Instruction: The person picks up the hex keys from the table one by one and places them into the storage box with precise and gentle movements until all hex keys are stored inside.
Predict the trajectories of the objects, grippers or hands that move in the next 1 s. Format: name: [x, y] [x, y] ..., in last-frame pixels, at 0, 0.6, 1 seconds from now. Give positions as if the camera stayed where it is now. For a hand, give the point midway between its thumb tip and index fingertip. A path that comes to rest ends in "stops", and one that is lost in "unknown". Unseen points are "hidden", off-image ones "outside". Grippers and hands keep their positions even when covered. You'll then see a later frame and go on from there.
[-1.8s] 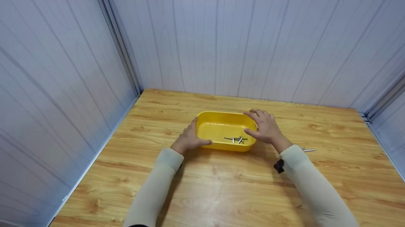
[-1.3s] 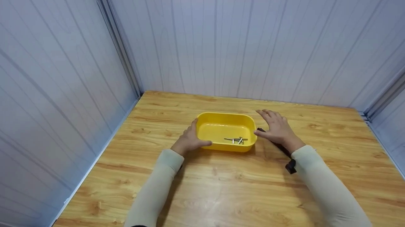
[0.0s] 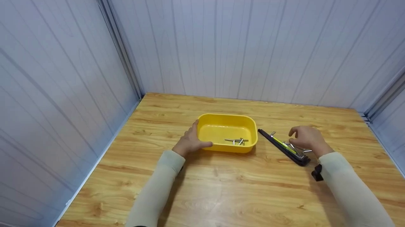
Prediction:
right hand: [288, 137] [293, 145] [295, 146]

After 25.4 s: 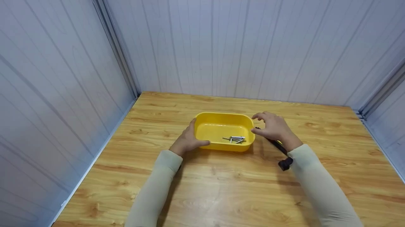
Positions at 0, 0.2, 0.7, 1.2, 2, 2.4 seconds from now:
right hand: [249, 123] [256, 125] [274, 129] [282, 137] [292, 144] [291, 145]

